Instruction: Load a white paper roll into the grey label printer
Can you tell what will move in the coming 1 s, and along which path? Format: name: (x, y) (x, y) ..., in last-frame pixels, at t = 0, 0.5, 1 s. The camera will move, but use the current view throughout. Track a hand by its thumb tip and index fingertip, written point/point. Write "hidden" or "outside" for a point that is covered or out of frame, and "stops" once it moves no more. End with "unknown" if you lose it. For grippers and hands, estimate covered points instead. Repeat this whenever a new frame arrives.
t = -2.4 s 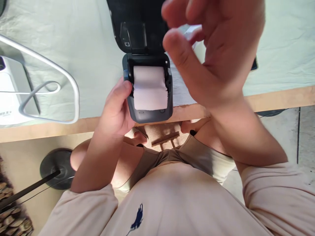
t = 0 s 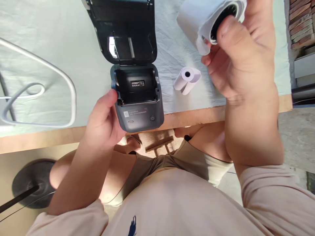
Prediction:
white paper roll with wide black core: (209, 20) (191, 48) hidden
right hand: (216, 28)/outside (192, 60)/(212, 30) unknown

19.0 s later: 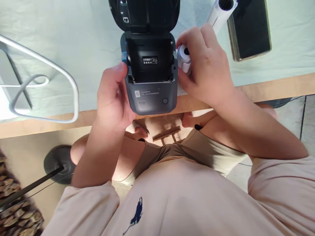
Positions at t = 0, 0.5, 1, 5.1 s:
grey label printer: (150, 67) (151, 77) (153, 78) (143, 63)
white paper roll with narrow core: (184, 58) (159, 54) (163, 59) (183, 63)
left hand: (123, 58)/(146, 57) (128, 60)/(146, 61) (132, 63)/(146, 63) (106, 55)/(143, 54)
right hand: (176, 68)/(173, 49) (164, 62)/(155, 44) (172, 62)/(158, 48) (198, 58)/(190, 27)

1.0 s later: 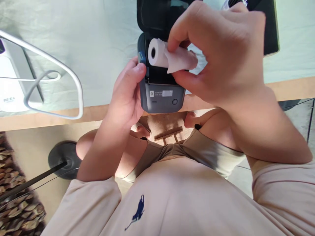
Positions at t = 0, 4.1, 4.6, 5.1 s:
grey label printer: (161, 75) (152, 61) (153, 60) (157, 71)
white paper roll with narrow core: (171, 57) (191, 62) stops
white paper roll with wide black core: (231, 5) (231, 5) (230, 5) (162, 46)
left hand: (143, 60)/(157, 59) (117, 52)/(153, 51) (128, 52)/(149, 48) (138, 58)/(147, 50)
right hand: (182, 59)/(167, 46) (206, 57)/(199, 26) (243, 1)/outside (171, 28)/(147, 29)

